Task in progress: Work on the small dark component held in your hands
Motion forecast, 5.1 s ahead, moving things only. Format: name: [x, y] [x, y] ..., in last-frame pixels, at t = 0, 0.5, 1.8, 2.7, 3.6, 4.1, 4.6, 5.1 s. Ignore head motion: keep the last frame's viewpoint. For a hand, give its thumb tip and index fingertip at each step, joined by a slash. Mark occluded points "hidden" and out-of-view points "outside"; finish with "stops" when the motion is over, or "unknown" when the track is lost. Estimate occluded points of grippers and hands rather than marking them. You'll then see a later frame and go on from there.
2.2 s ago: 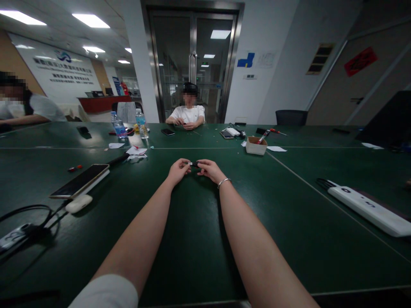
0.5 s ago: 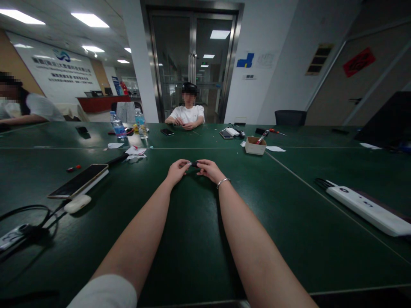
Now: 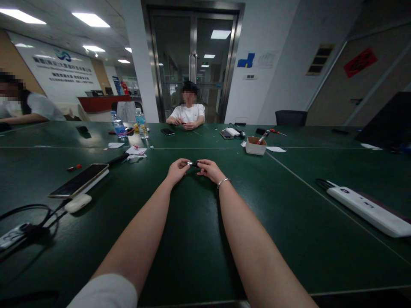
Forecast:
left hand: [191, 166]/[190, 162] [191, 165]/[190, 163] [187, 161]/[187, 169] [187, 161]/[187, 170] [186, 161]/[185, 173] [187, 162]/[187, 170] [185, 159]/[186, 167] [190, 162]/[188, 165]

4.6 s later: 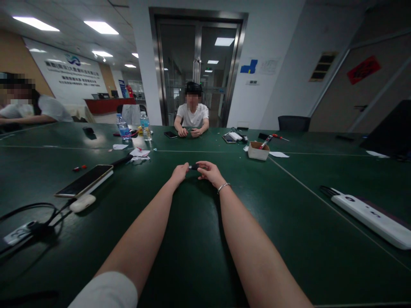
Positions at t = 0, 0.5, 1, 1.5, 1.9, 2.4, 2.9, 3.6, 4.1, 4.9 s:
left hand: [188, 163]/[188, 171] [193, 165]/[190, 168] stops
right hand: [196, 170]/[196, 163] [198, 168]/[198, 164] [198, 169]/[198, 165] [197, 169]/[198, 166] [197, 169]/[198, 165] [197, 169]/[198, 165] [201, 160]/[200, 170] [197, 169]/[200, 165] stops

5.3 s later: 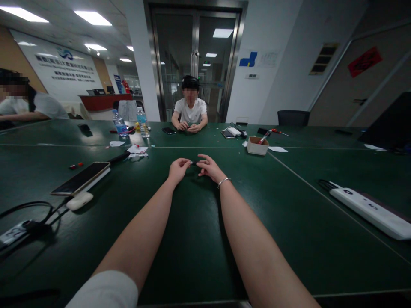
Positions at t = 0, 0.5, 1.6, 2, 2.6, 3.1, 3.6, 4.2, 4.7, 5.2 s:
left hand: [190, 163]/[190, 162] [190, 163]/[190, 162] [190, 162]/[190, 161] [190, 162]/[190, 161] [190, 162]/[189, 161] [190, 162]/[189, 161] [191, 164]/[190, 161] [192, 162]/[190, 162] [185, 159]/[187, 170] [186, 159]/[188, 171]

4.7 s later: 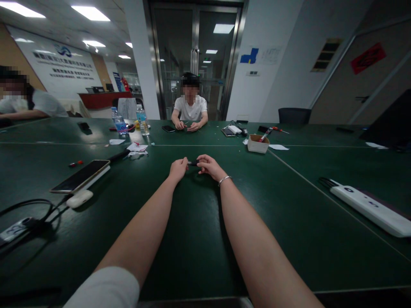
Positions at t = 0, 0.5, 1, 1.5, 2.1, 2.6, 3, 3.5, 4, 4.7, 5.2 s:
left hand: [186, 157]/[187, 168] [186, 157]/[188, 169] [186, 157]/[188, 169] [190, 160]/[189, 161] stops

